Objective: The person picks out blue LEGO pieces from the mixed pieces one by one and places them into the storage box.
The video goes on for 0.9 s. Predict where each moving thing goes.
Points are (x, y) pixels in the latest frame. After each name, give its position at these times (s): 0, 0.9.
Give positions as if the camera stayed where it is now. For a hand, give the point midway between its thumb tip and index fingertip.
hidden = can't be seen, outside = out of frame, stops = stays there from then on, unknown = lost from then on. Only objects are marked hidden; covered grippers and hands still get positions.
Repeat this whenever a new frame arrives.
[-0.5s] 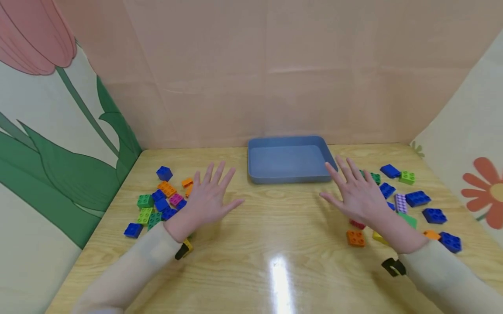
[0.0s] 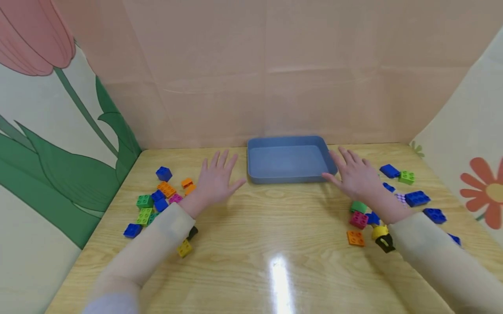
left hand: (254, 167) (262, 155)
right hand: (340, 164) (336, 149)

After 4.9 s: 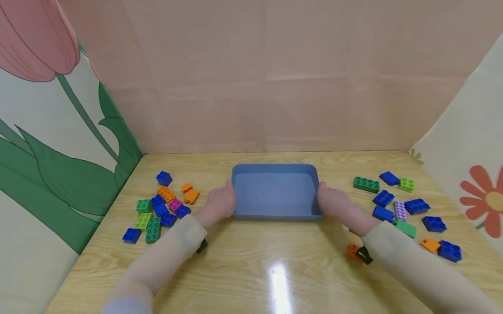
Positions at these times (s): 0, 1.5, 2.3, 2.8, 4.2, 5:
blue plastic storage tray: (276, 192) (274, 204) stops
right hand: (337, 192) (339, 208) (338, 208) (350, 199) (396, 176) (397, 179)

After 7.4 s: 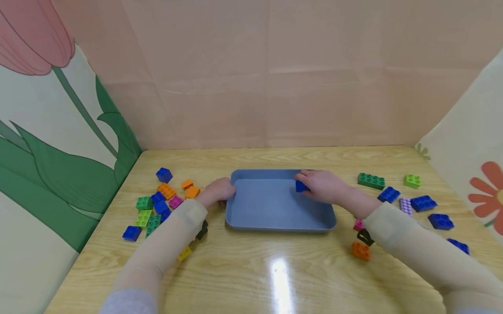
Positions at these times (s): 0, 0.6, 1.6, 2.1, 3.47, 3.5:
right hand: (312, 187) (317, 183) (318, 185) (318, 185) (359, 168) (362, 169)

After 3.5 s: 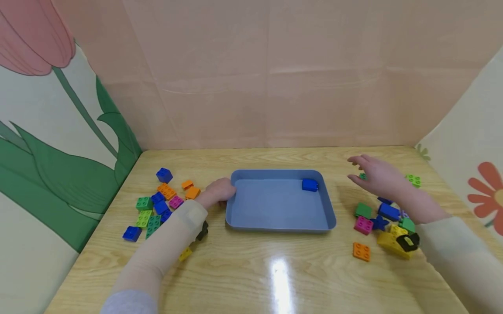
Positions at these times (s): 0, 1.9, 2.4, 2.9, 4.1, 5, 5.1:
blue studded LEGO brick: (384, 200) hidden hidden (396, 177) (330, 172) (313, 196) (313, 197)

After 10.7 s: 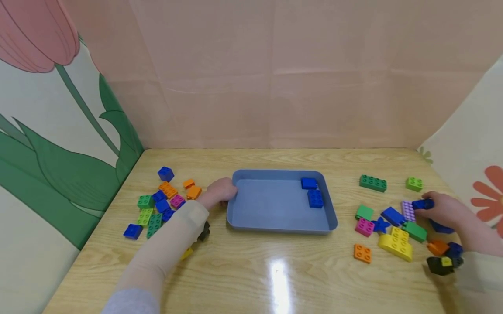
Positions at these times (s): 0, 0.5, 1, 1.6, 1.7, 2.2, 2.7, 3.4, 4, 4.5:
blue studded LEGO brick: hidden hidden hidden (390, 180) (385, 180) (357, 187) (333, 199) (324, 215) (321, 219) (320, 219)

